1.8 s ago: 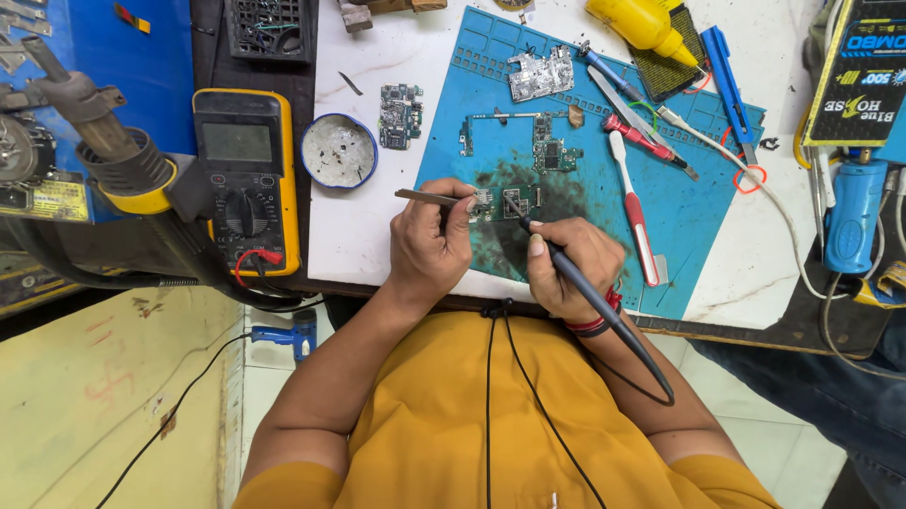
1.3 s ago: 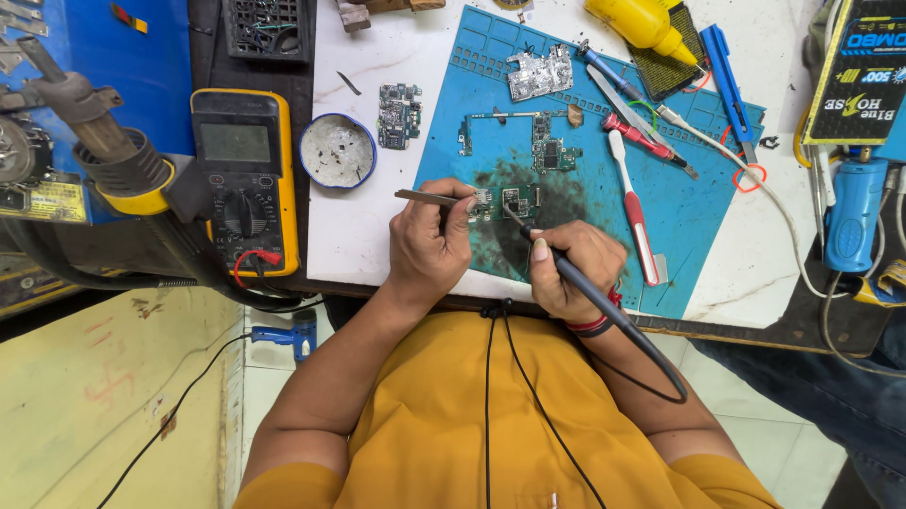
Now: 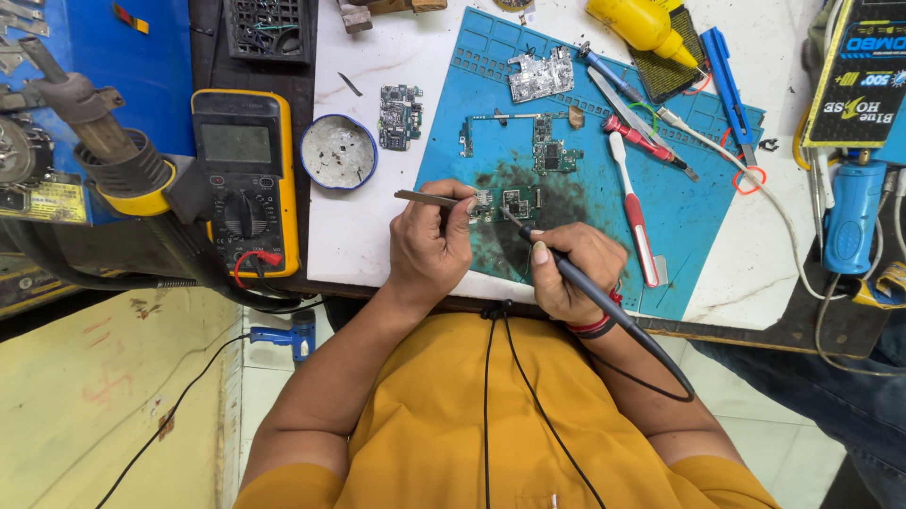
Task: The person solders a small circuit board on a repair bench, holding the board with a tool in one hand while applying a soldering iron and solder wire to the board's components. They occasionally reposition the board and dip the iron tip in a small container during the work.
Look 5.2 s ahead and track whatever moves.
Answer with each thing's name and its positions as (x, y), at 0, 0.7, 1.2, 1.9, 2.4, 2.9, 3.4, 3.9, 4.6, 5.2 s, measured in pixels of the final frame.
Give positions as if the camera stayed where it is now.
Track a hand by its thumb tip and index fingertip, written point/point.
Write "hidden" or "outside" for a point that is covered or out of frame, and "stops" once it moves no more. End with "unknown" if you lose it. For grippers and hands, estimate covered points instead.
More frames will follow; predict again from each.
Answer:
soldering iron with dark handle: (579, 280) (586, 240) (574, 232) (566, 224) (561, 219) (563, 216) (562, 208) (555, 204) (548, 196) (543, 204)
metal tweezers: (435, 199) (440, 163) (430, 155) (421, 147) (416, 142) (414, 135) (412, 128) (408, 119) (405, 112) (402, 120)
small green circuit board: (500, 204) (508, 169) (497, 160) (489, 152) (483, 147) (483, 140) (482, 134) (478, 125) (475, 118) (473, 126)
left hand: (471, 191)/(465, 187) (479, 159)/(473, 155) (467, 152)/(461, 148) (460, 145)/(453, 140) (453, 140)/(446, 135) (453, 133)/(447, 128) (453, 126)/(447, 121) (450, 116)/(443, 111) (445, 110)/(439, 106) (444, 120)/(437, 116)
right hand: (539, 237)/(544, 236) (548, 196)/(554, 196) (533, 188)/(540, 188) (526, 182)/(532, 182) (522, 179)/(526, 176) (522, 175)/(526, 173) (521, 165)/(525, 165) (515, 163)/(519, 163) (510, 160)/(512, 155) (506, 169)/(508, 164)

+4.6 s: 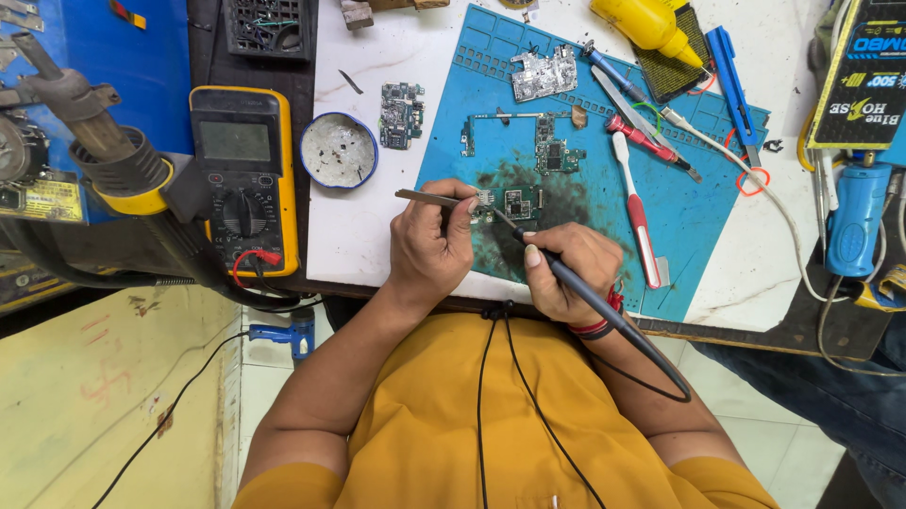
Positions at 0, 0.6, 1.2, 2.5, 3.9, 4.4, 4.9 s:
soldering iron with dark handle: (571, 280) (566, 287) (565, 281) (568, 295) (577, 295) (580, 293) (584, 304)
metal tweezers: (435, 198) (432, 205) (432, 200) (428, 215) (439, 210) (443, 209) (450, 223)
small green circuit board: (501, 204) (499, 211) (497, 205) (493, 220) (506, 216) (511, 214) (516, 227)
left hand: (473, 197)/(467, 192) (471, 205)/(465, 200) (469, 199)/(462, 194) (464, 212)/(458, 207) (477, 209)/(471, 204) (482, 207)/(475, 202) (488, 221)/(481, 216)
right hand: (534, 243)/(537, 239) (530, 251)/(533, 247) (528, 247)/(530, 243) (530, 253)/(534, 253) (540, 257)/(542, 255) (543, 254)/(546, 252) (548, 266)/(550, 264)

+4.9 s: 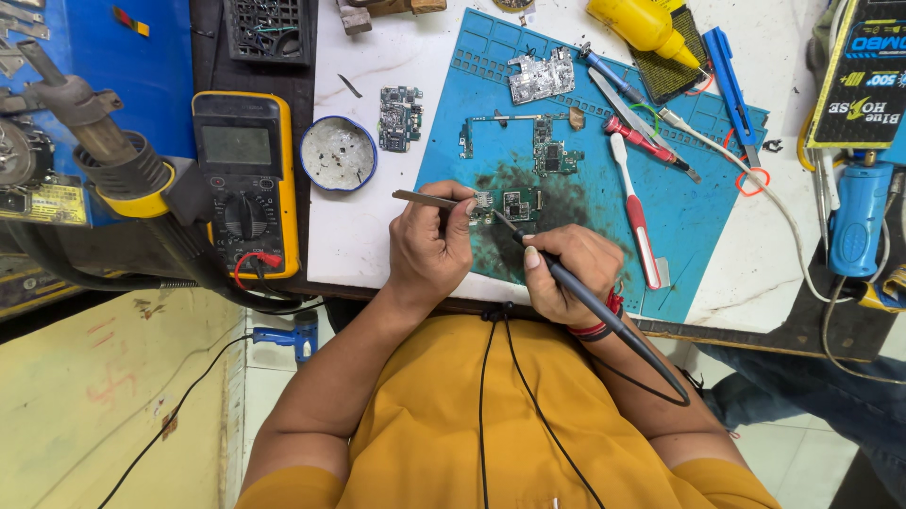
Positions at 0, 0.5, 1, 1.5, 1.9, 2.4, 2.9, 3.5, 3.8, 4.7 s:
soldering iron with dark handle: (569, 281) (573, 293) (576, 299) (579, 290) (590, 290) (594, 297) (589, 361) (554, 330) (539, 326) (548, 322)
metal tweezers: (433, 201) (439, 213) (442, 219) (443, 208) (453, 207) (457, 214) (444, 275) (426, 328) (409, 292) (426, 258)
small green circuit board: (500, 205) (505, 218) (508, 224) (512, 212) (521, 211) (525, 220) (517, 283) (512, 296) (509, 293) (504, 280)
left hand: (471, 199)/(465, 194) (475, 210)/(469, 205) (481, 216)/(474, 211) (482, 206)/(475, 201) (491, 205)/(484, 200) (496, 212)/(489, 207) (484, 271)/(478, 265) (461, 321)/(449, 310) (455, 289)/(445, 276) (461, 255)/(451, 250)
right hand: (532, 244)/(534, 242) (534, 256)/(537, 255) (539, 262)/(542, 259) (541, 254)/(543, 250) (551, 253)/(554, 250) (557, 261)/(558, 257) (556, 315)/(559, 301) (527, 313)/(544, 293) (528, 306)/(524, 288) (526, 285)/(537, 261)

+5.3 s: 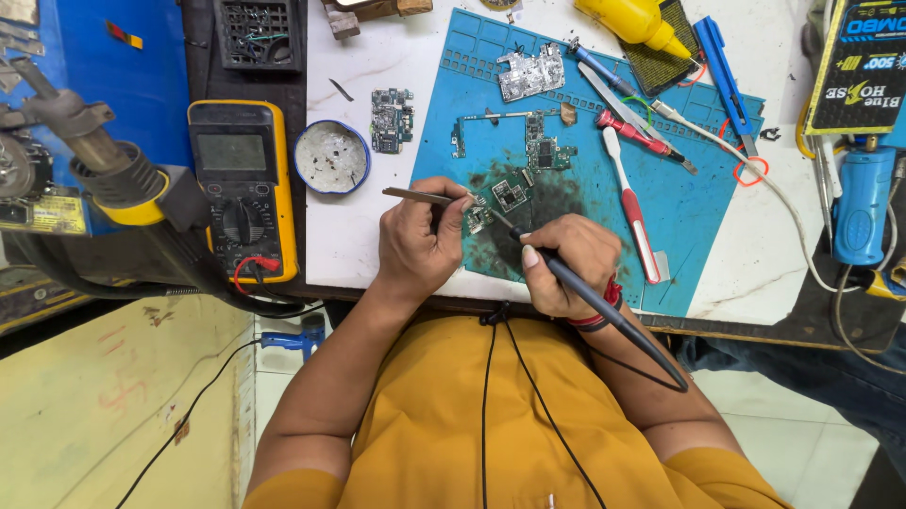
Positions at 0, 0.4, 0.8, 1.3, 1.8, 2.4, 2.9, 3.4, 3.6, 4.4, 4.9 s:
right hand: (528, 246)/(534, 241) (525, 243)/(529, 239) (523, 246)/(528, 241) (538, 232)/(545, 223) (532, 236)/(539, 234) stops

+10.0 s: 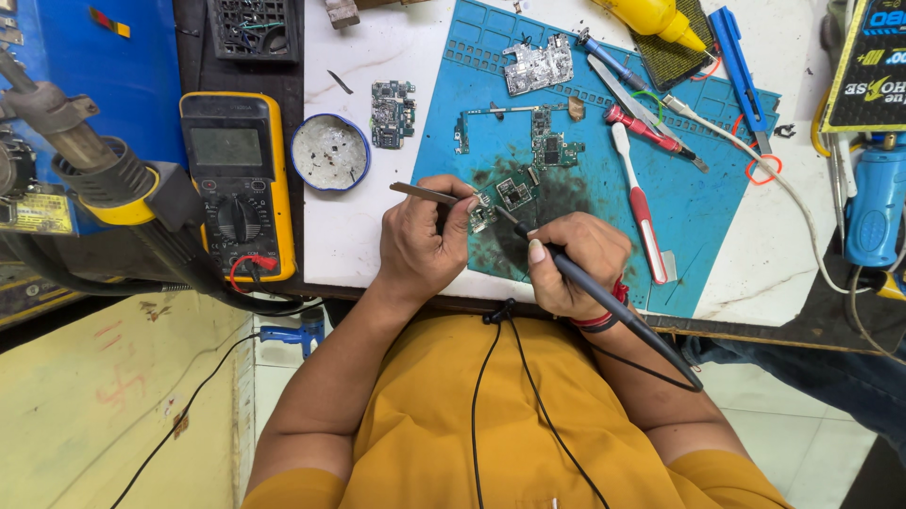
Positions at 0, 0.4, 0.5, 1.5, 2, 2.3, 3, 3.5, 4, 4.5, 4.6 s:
metal tweezers: (430, 194) (432, 195) (432, 195) (431, 194) (433, 197) (433, 193) (294, 208) (303, 200) (303, 197) (290, 209) (286, 209)
left hand: (475, 196)/(464, 192) (477, 197)/(464, 192) (476, 196)/(463, 192) (475, 197)/(464, 192) (476, 198)/(465, 193) (478, 195)/(465, 190) (332, 184)/(324, 177) (338, 176)/(329, 171) (337, 175)/(328, 173) (322, 183)/(308, 181) (318, 183)/(305, 183)

